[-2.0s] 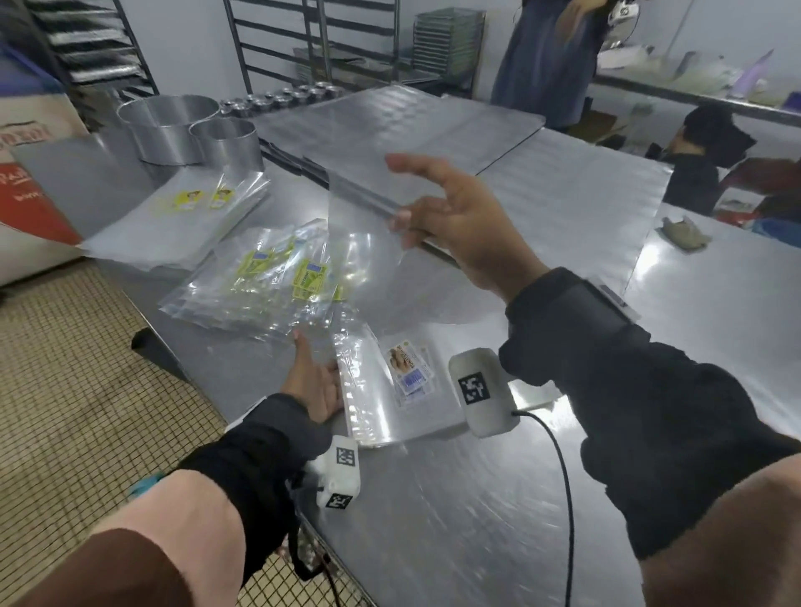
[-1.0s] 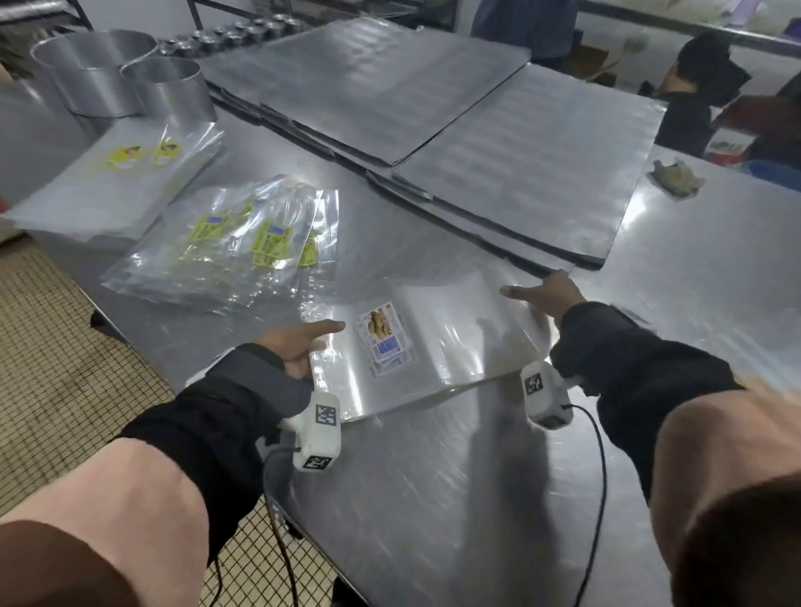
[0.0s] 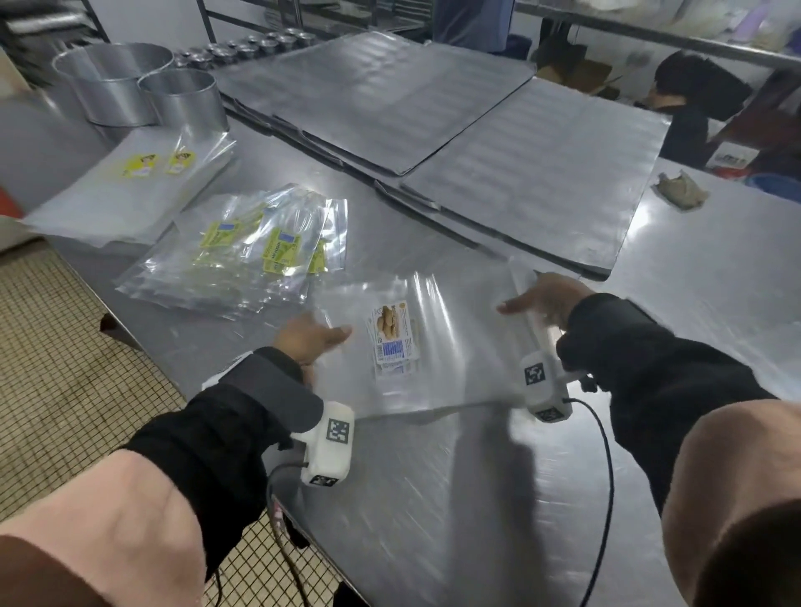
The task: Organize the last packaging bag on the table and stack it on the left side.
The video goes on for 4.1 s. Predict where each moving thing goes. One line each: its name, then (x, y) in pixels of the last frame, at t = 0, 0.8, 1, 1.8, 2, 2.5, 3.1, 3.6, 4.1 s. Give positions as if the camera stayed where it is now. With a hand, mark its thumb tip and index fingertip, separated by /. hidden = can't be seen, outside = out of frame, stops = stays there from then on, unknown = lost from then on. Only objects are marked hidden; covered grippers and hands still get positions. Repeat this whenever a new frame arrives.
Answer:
stack of clear bags with white and blue labels: (432, 338) (408, 295) (410, 297) (403, 323) (398, 331) (398, 310) (403, 301) stops
left hand: (355, 330)/(338, 329) (322, 308)/(311, 279) (323, 305)/(314, 278) (328, 312)/(315, 279) (327, 312)/(317, 284) (322, 303)/(312, 280) (321, 304)/(310, 281) (329, 304)/(296, 277) (307, 302)/(294, 281)
right hand: (492, 313)/(511, 308) (489, 278)/(548, 210) (483, 257)/(530, 187) (374, 293)/(387, 237) (339, 302)/(345, 232) (414, 313)/(397, 248) (501, 260)/(511, 248) (487, 278)/(485, 266) (488, 268)/(483, 261)

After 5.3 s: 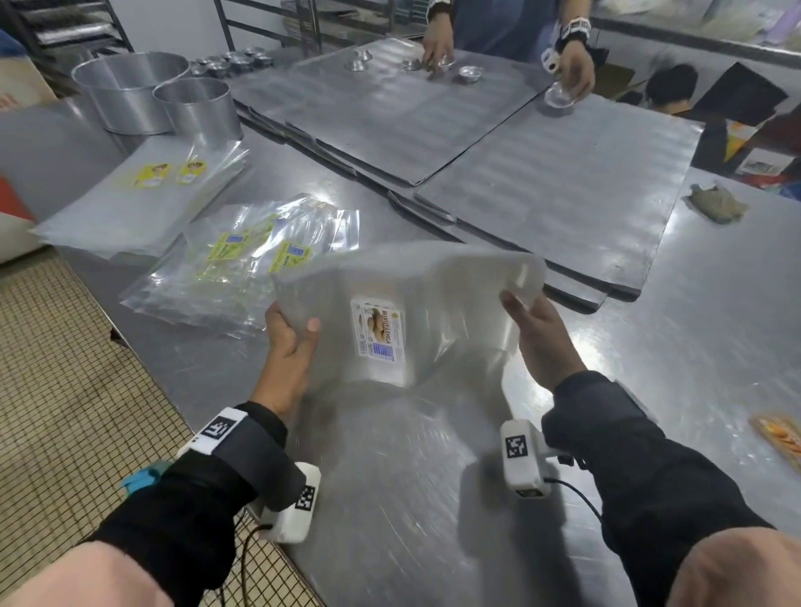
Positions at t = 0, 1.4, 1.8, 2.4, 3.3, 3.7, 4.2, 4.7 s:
stack of clear bags with white and blue labels: (413, 315) (413, 324) (416, 320) (432, 329) (432, 326) (430, 314) stops
left hand: (314, 320)/(297, 299) (305, 314)/(289, 286) (309, 307)/(303, 302) (324, 312)/(327, 309) (330, 304)/(331, 285) (316, 301)/(325, 304) (319, 301)/(326, 290) (327, 296)/(332, 285)
right hand: (503, 289)/(496, 280) (505, 303)/(511, 287) (520, 302)/(526, 292) (529, 303)/(522, 289) (527, 306)/(525, 294) (539, 311)/(528, 310) (541, 311)/(532, 307) (540, 304)/(537, 296)

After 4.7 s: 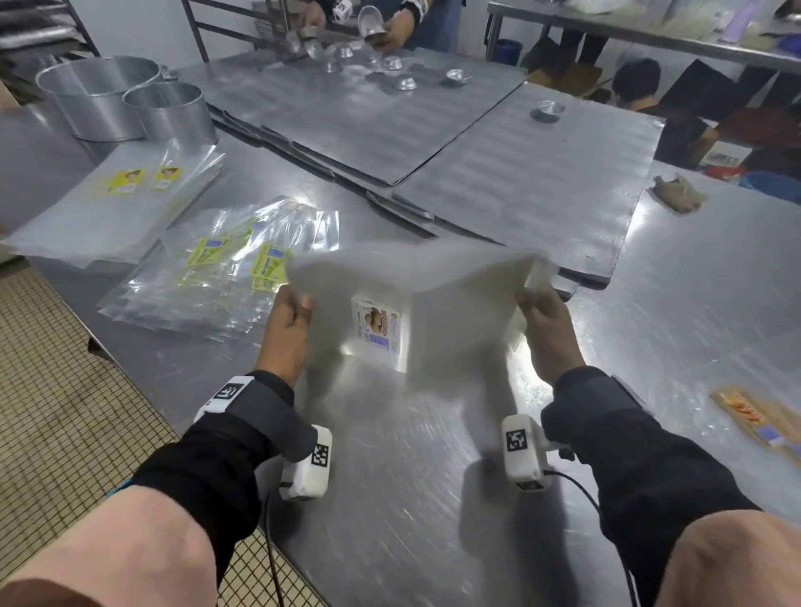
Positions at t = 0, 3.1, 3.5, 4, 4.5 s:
stack of clear bags with white and blue labels: (416, 307) outside outside outside hidden
left hand: (309, 295)/(314, 284) outside outside outside outside

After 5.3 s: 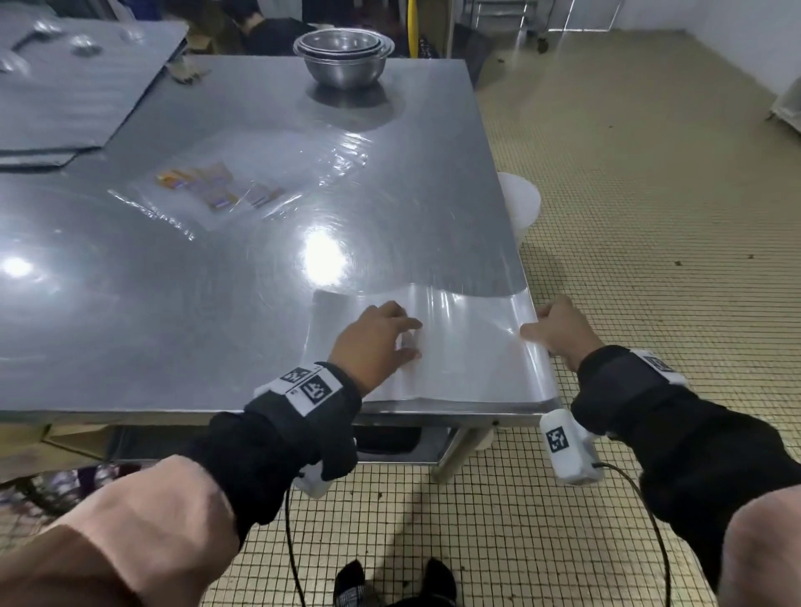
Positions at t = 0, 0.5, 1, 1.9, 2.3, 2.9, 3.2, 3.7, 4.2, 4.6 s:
left hand: (418, 349)/(422, 321) (417, 358)/(417, 333) (416, 360)/(416, 334) (426, 382)/(423, 335) (411, 425)/(421, 370) (371, 404)/(373, 329) (353, 395)/(354, 332) (354, 398)/(353, 337) (458, 293)/(457, 275) (474, 306)/(462, 283)
right hand: (521, 333)/(538, 313) (520, 331)/(539, 308) (434, 343)/(432, 328) (463, 285)/(455, 285) (404, 295)/(400, 281) (352, 291)/(350, 271) (333, 294)/(330, 290) (333, 301)/(324, 282) (535, 305)/(540, 291) (539, 360)/(554, 324)

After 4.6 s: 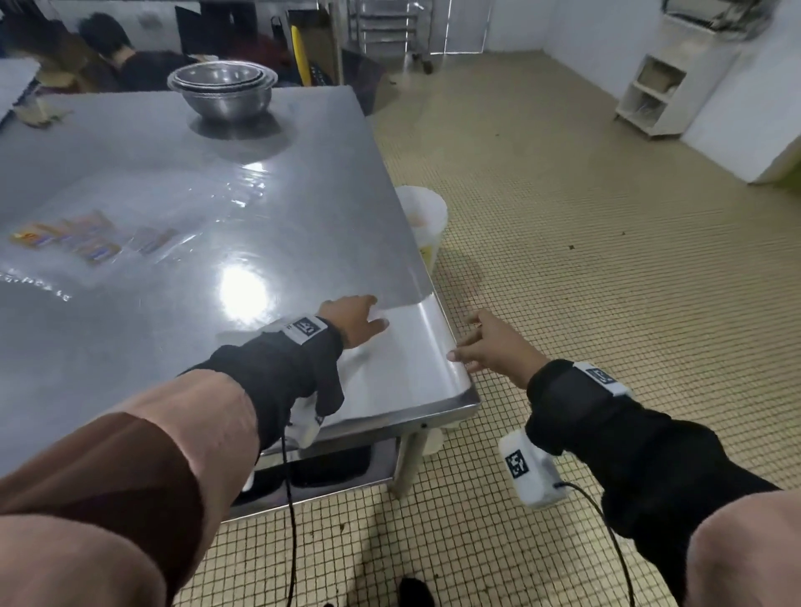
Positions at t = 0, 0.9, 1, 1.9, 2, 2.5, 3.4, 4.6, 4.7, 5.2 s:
stack of clear bags with orange labels: (125, 228) (125, 228) (125, 228) (111, 220) (127, 218) (138, 222) (103, 211) outside outside (53, 276)
left hand: (386, 319)/(374, 298) (213, 311)/(201, 291) (137, 320)/(128, 302) (39, 249)/(35, 237) (36, 241)/(36, 228) (65, 224)/(40, 221) (61, 228)/(67, 215) outside outside outside
right hand: (451, 358)/(461, 322) (267, 304)/(280, 269) (196, 307)/(217, 276) (170, 230)/(207, 232) (185, 226)/(213, 231) (195, 224)/(223, 231) (125, 212)/(134, 215) (72, 281)/(70, 288) (104, 265)/(95, 271) (178, 222)/(211, 223)

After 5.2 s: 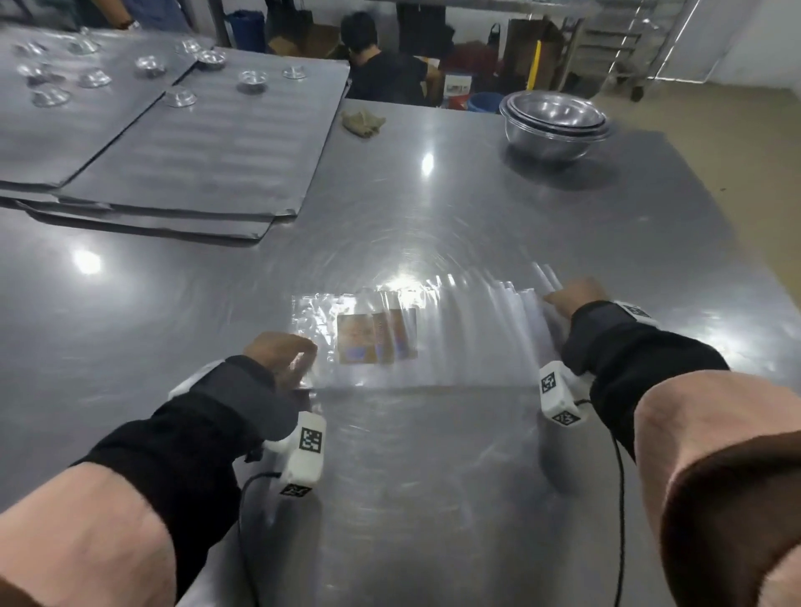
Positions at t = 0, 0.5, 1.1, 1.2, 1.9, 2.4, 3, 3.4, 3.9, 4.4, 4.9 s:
stack of clear bags with orange labels: (425, 335) (450, 319) (457, 320) (458, 312) (438, 307) (437, 310) (435, 315) (432, 306) (433, 298) (427, 291) (427, 298)
left hand: (316, 366)/(313, 362) (357, 335)/(341, 340) (382, 325)/(372, 328) (371, 314)/(366, 304) (333, 309)/(322, 291) (337, 306)/(292, 236) (329, 309)/(335, 284) (333, 310)/(323, 282) (325, 287)/(330, 280) (315, 281)/(318, 276) (314, 284)/(317, 276)
right hand: (535, 294)/(559, 299) (528, 290)/(552, 306) (531, 326)/(539, 321) (537, 306)/(542, 292) (528, 294)/(533, 280) (533, 286)/(550, 234) (440, 306)/(448, 249) (522, 276)/(541, 246) (522, 258)/(537, 251) (521, 267)/(529, 257) (506, 275)/(515, 265)

